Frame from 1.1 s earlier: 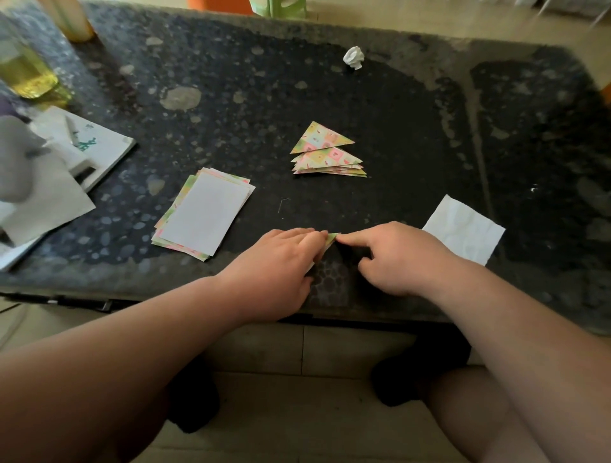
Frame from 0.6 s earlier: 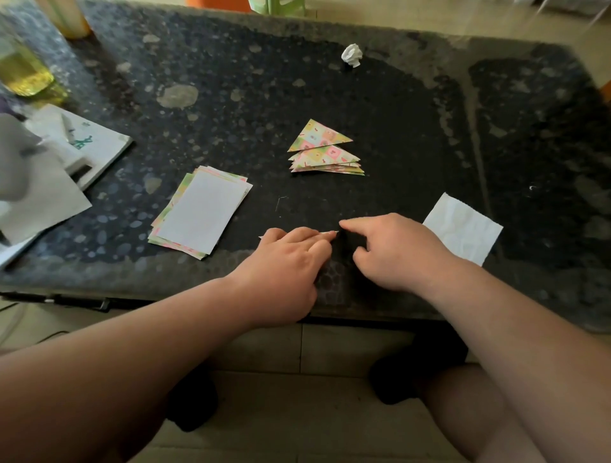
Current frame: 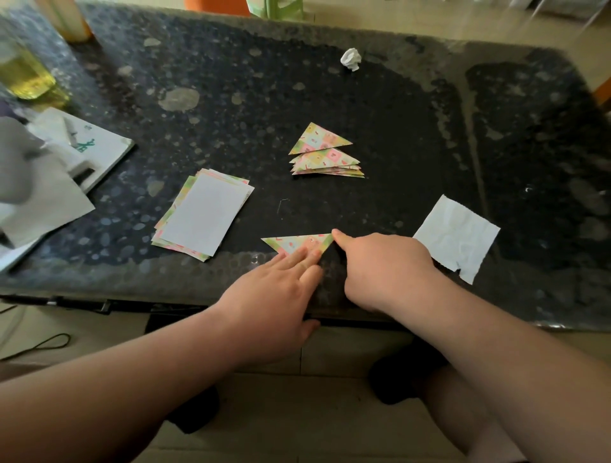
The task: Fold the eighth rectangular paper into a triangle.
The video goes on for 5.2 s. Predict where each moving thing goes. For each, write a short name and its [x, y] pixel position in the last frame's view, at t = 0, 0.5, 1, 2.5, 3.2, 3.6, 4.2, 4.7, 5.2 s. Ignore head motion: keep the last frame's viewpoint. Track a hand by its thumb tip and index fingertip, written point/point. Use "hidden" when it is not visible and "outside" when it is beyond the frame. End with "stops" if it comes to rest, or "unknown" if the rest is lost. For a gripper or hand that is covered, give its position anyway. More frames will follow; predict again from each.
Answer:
pink and green patterned paper triangle: [300, 247] [301, 241] [306, 255] [328, 242] [307, 180] [320, 181] [319, 171] [317, 191] [325, 149]
left hand: [327, 313]/[327, 262] [308, 268]/[317, 252] [311, 234]/[313, 240] [292, 234]/[299, 240] [324, 210]/[326, 216] [312, 199]/[309, 209] [295, 173]/[301, 187] [313, 174]/[306, 188] [297, 150]/[296, 157]
right hand: [353, 267]/[328, 219] [312, 245]/[328, 234] [317, 231]/[319, 235] [346, 215]/[351, 226] [342, 190]/[345, 198] [326, 216]/[329, 219] [306, 206]/[321, 230] [349, 187]/[353, 193] [353, 150]/[354, 162]

